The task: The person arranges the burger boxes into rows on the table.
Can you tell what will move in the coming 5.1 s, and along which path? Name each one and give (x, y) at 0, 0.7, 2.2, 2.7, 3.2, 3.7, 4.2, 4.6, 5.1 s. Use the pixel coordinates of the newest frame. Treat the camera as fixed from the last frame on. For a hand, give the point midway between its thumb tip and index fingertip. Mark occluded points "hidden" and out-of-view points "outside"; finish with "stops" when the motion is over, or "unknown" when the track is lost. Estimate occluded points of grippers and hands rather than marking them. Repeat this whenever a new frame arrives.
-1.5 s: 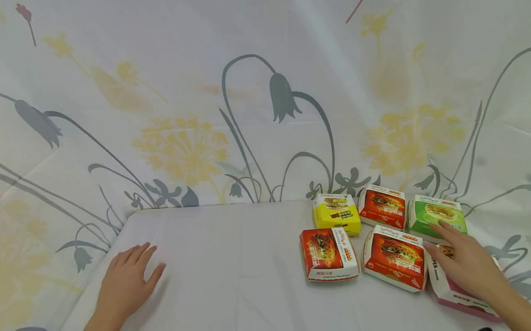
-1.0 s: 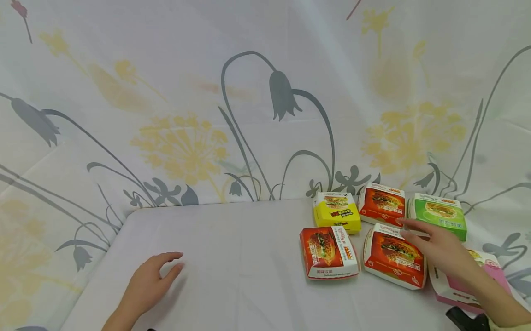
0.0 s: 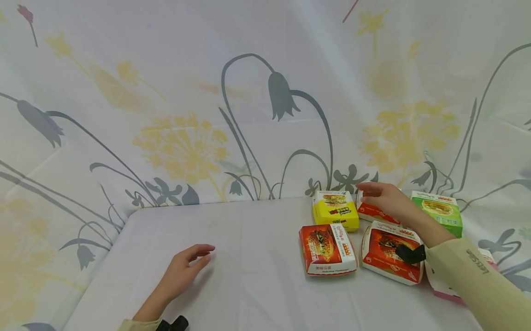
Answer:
yellow burger box: (334, 211) (336, 211) (306, 211) (290, 213) (273, 221) (256, 226) (243, 227) (238, 228) (232, 228)
left hand: (216, 251) (226, 239) (235, 237) (247, 228) (251, 218) (246, 216) (234, 217) (228, 218) (222, 219)
right hand: (359, 192) (343, 196) (311, 196) (297, 197) (280, 204) (265, 210) (257, 213) (251, 215) (248, 212)

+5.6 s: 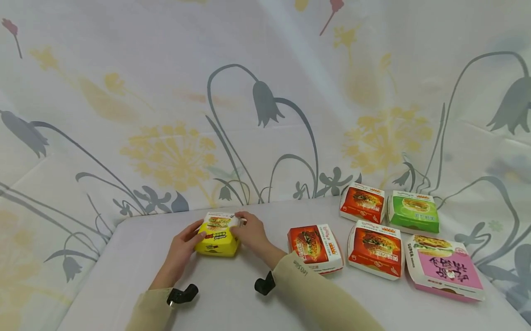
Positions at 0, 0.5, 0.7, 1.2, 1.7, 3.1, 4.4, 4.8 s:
right hand: (236, 221) (234, 221) (233, 222) (233, 223) (234, 227) (227, 239) stops

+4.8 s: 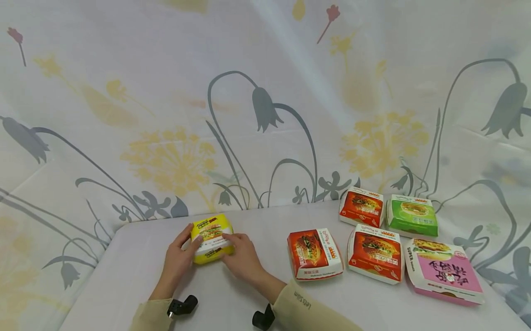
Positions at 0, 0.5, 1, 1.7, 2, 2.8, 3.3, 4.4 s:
right hand: (225, 244) (221, 247) (221, 249) (223, 246) (229, 244) (262, 233) (297, 221) (317, 236)

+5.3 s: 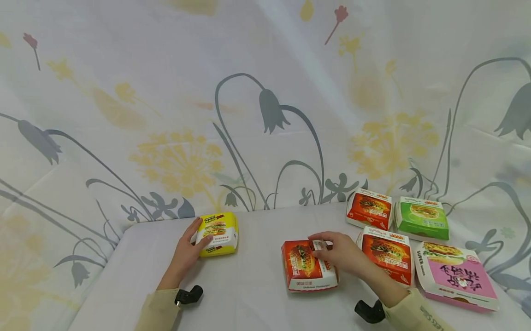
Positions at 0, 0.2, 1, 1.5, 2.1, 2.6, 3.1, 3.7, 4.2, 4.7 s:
red and white burger box: (309, 266) (303, 270) (278, 278) (255, 284) (237, 289) (231, 288) (227, 288) (224, 288) stops
left hand: (210, 226) (210, 225) (212, 224) (212, 224) (207, 224) (189, 246) (209, 270) stops
right hand: (312, 246) (305, 249) (281, 258) (259, 265) (242, 268) (237, 268) (234, 268) (236, 269) (239, 275) (241, 280)

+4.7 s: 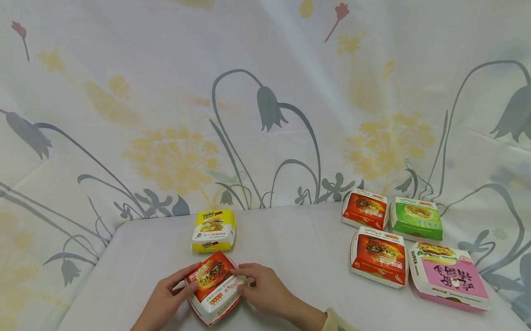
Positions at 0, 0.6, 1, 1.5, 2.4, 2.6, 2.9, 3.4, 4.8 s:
red and white burger box: (215, 288) (214, 288) (214, 289) (213, 287) (207, 280) stops
right hand: (236, 280) (238, 271) (229, 262) (229, 263) (226, 260) (226, 258) (226, 258) (229, 259) (305, 210)

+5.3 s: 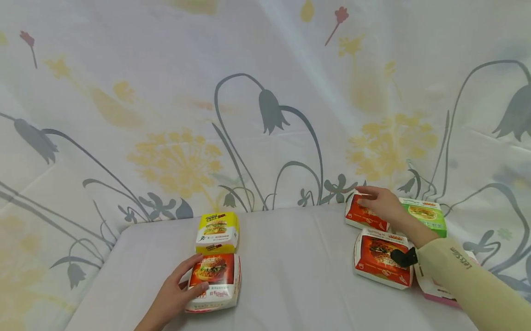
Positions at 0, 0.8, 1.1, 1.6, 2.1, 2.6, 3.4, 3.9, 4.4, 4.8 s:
red and white burger box: (368, 211) (368, 211) (368, 211) (359, 215) (335, 216) (309, 224) (284, 229) (280, 231) stops
left hand: (211, 266) (210, 263) (210, 263) (210, 265) (210, 263) (210, 264) (204, 244) (232, 217) (257, 214) (268, 220)
right hand: (358, 194) (378, 194) (377, 198) (362, 203) (337, 205) (311, 211) (289, 216) (285, 217) stops

